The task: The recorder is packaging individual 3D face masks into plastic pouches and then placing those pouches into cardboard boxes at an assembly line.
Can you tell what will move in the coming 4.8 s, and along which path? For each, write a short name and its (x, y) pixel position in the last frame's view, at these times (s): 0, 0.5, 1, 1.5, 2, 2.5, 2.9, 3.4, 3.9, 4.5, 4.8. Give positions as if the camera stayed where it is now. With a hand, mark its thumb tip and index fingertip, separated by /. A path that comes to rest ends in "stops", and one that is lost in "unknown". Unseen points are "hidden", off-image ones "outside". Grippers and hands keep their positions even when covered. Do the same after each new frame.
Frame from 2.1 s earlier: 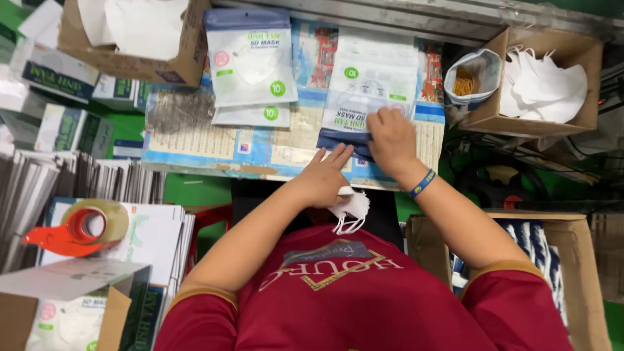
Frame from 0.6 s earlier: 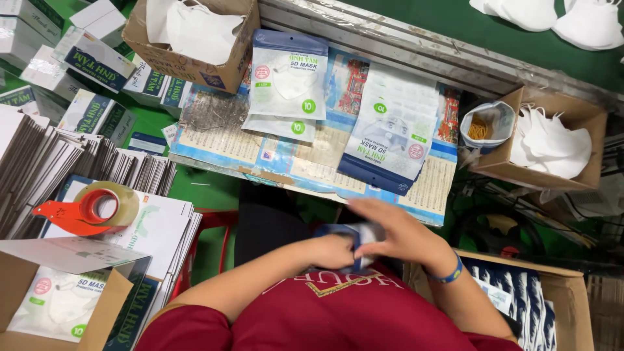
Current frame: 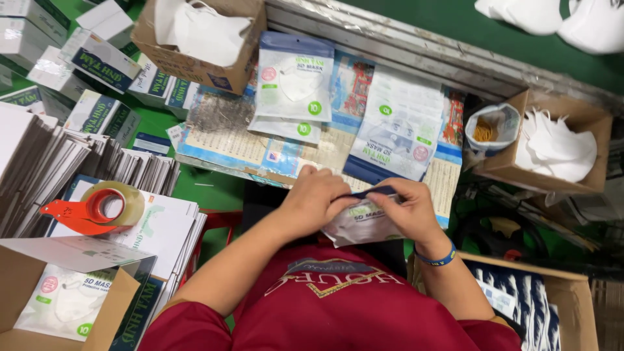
white and navy mask pouch: (363, 218) (288, 69) (277, 48) (309, 52) stops
second bunch of white masks: (522, 14) (522, 14) (522, 14) (522, 14) outside (353, 119) (325, 155) (297, 163) (358, 219) (345, 171) (333, 160)
white and navy mask pouch: (392, 138) (392, 138) (392, 138) (392, 138) (392, 138) (392, 138) (392, 138) (372, 131) (373, 140) (381, 148) (371, 148)
left hand: (352, 204)/(345, 200) (290, 115)/(304, 65) (285, 105)/(284, 47) outside outside (318, 140)/(319, 114) (311, 151)/(309, 131) (295, 163)/(290, 155) (345, 216)/(346, 209) (332, 168)/(342, 153) (339, 157)/(338, 151)
right hand: (371, 199)/(370, 195) (310, 40)/(329, 32) (334, 38)/(353, 8) outside outside (350, 145)/(343, 124) (320, 161)/(320, 143) (359, 175)/(361, 166) (369, 171)/(370, 164) (376, 151)/(364, 143) (345, 170)/(346, 139)

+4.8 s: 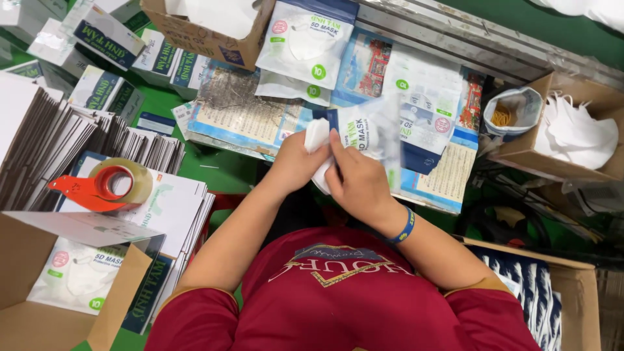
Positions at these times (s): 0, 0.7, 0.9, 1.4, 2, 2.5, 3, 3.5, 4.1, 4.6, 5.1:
second bunch of white masks: (320, 151) (363, 228) hidden hidden hidden hidden hidden hidden hidden hidden hidden
white and navy mask pouch: (366, 137) (348, 236) (347, 213) (341, 186) (311, 41) hidden hidden hidden hidden hidden hidden
stack of filled mask pouches: (303, 54) (303, 54) (303, 54) (303, 54) (303, 39) (303, 70) (288, 86) (290, 100) (248, 105) (9, 254) (36, 293)
left hand: (330, 147)/(330, 140) (347, 242)/(355, 237) (336, 216)/(333, 214) (321, 167)/(302, 166) (305, 44)/(257, 7) (271, 132)/(202, 38) (273, 145)/(219, 67) (277, 133)/(233, 65) (238, 137)/(229, 115) (80, 257)/(87, 228) (13, 328)/(17, 283)
right hand: (336, 161)/(336, 128) (356, 234)/(352, 211) (350, 216)/(357, 211) (352, 161)/(352, 156) (317, 20)/(316, 32) (316, 123)/(322, 79) (306, 134)/(314, 70) (305, 134)/(304, 107) (308, 92)/(316, 66) (407, 87)/(404, 86) (350, 94)/(342, 78)

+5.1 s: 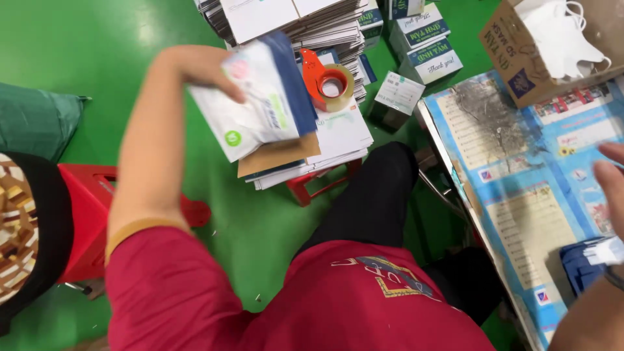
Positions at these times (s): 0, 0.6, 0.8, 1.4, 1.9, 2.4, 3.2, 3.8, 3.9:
stack of filled mask pouches: (255, 96) (277, 103) (259, 110) hidden hidden hidden hidden hidden hidden
white printed cardboard box: (278, 151) (278, 151) (273, 117) (263, 118) (260, 118) (256, 117) (235, 136) stops
orange tape dispenser with clear tape: (326, 83) (326, 83) (326, 83) (326, 83) (309, 71) (343, 82) (280, 109) (264, 115) (255, 117)
left hand: (238, 101)/(252, 82) (297, 125)/(294, 95) (269, 128)/(261, 98) (266, 147)/(243, 114) (249, 132)/(239, 114) (243, 128)/(241, 112) (232, 102)/(249, 112) (218, 110)/(223, 116) (217, 110)/(222, 117)
right hand: (593, 158)/(597, 141) (335, 113)/(335, 94) (283, 139)/(281, 115) (298, 106)/(300, 85) (296, 99)/(297, 93) (342, 94)/(350, 90) (287, 100)/(294, 105) (262, 109)/(287, 114) (250, 109)/(280, 113)

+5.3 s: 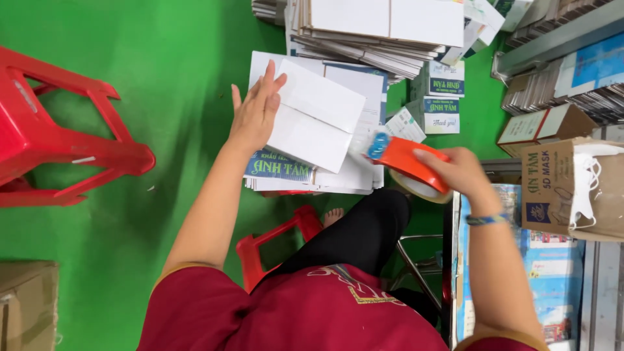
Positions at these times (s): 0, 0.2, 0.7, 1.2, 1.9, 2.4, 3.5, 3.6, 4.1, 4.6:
white printed cardboard box: (310, 117) (318, 116) (326, 114) (323, 116) hidden hidden hidden hidden hidden hidden
orange tape dispenser with clear tape: (411, 166) (395, 166) (387, 129) (440, 134) stops
white printed cardboard box: (385, 18) (385, 18) (385, 18) (385, 18) outside outside (320, 121) (320, 127) (331, 135) (333, 132)
left hand: (278, 93)/(271, 62) (282, 97)/(277, 65) (289, 108)/(293, 81) (288, 109)/(268, 82) outside outside (309, 224)/(314, 194) (279, 178)/(273, 125) (363, 165)/(353, 93) (332, 188)/(326, 133)
right hand: (419, 153)/(427, 164) (403, 141)/(400, 157) (357, 137)/(365, 131) (336, 140)/(364, 118) outside (576, 163)/(584, 145) (356, 98)/(369, 74) (339, 105)/(361, 84) (403, 96)/(407, 84) (395, 109)/(384, 81)

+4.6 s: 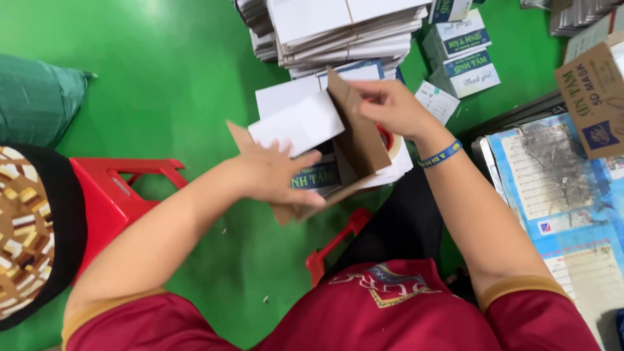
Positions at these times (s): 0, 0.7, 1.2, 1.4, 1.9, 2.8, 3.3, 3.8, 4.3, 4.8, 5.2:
orange tape dispenser with clear tape: (388, 141) (388, 141) (388, 141) (388, 141) (368, 122) (341, 160) (316, 147) (306, 148) (290, 157) stops
white printed cardboard box: (310, 146) (290, 145) (296, 143) (300, 153) (302, 148) (297, 151) (300, 159) (300, 159) (300, 159) (300, 159) (298, 153)
left hand: (315, 198)/(307, 149) (308, 174)/(306, 155) (264, 146)/(238, 114) (269, 153)/(238, 127) (265, 158)/(257, 137) (262, 151)/(256, 134) (253, 127)/(251, 120) (242, 125)/(252, 133) (239, 122)/(245, 131) (250, 118)/(254, 129) (265, 124)/(251, 126)
right hand: (357, 108)/(341, 86) (305, 153)/(310, 112) (297, 149)/(285, 128) (305, 167)/(297, 133) (369, 136)/(378, 111) (412, 130)/(393, 126) (357, 119)/(354, 119) (347, 126)/(350, 126) (316, 129)/(339, 131) (299, 127)/(334, 131) (289, 126)/(331, 132)

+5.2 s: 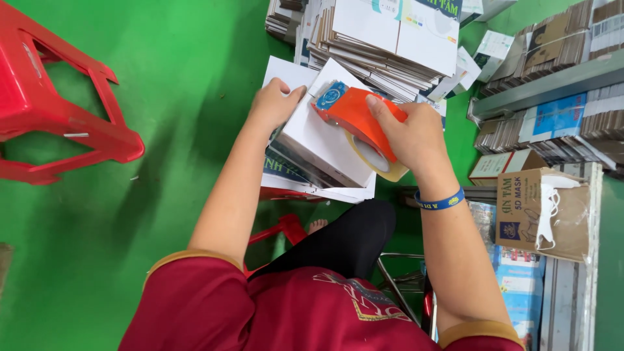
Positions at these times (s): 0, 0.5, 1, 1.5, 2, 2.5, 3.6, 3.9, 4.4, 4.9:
orange tape dispenser with clear tape: (363, 125) (377, 132) (448, 208) (402, 168) (375, 107) stops
white printed cardboard box: (327, 132) (338, 136) (358, 125) (373, 122) (352, 108) (334, 106) (316, 144) (333, 132) (330, 142) (323, 123)
left hand: (303, 91)/(284, 86) (334, 96)/(329, 58) (331, 96)/(331, 62) (333, 118)/(336, 74) (316, 109)/(299, 69) (354, 137)/(353, 90) (260, 110)/(269, 108) (261, 89)/(269, 83) (321, 198)/(345, 178) (335, 188)/(330, 168)
right hand: (372, 101)/(390, 126) (389, 116)/(404, 142) (470, 199)/(462, 206) (425, 156)/(411, 163) (379, 121)/(390, 99) (359, 114)/(379, 90) (365, 163)/(360, 142) (382, 127)/(386, 100) (368, 118)/(366, 134) (406, 168)/(391, 167)

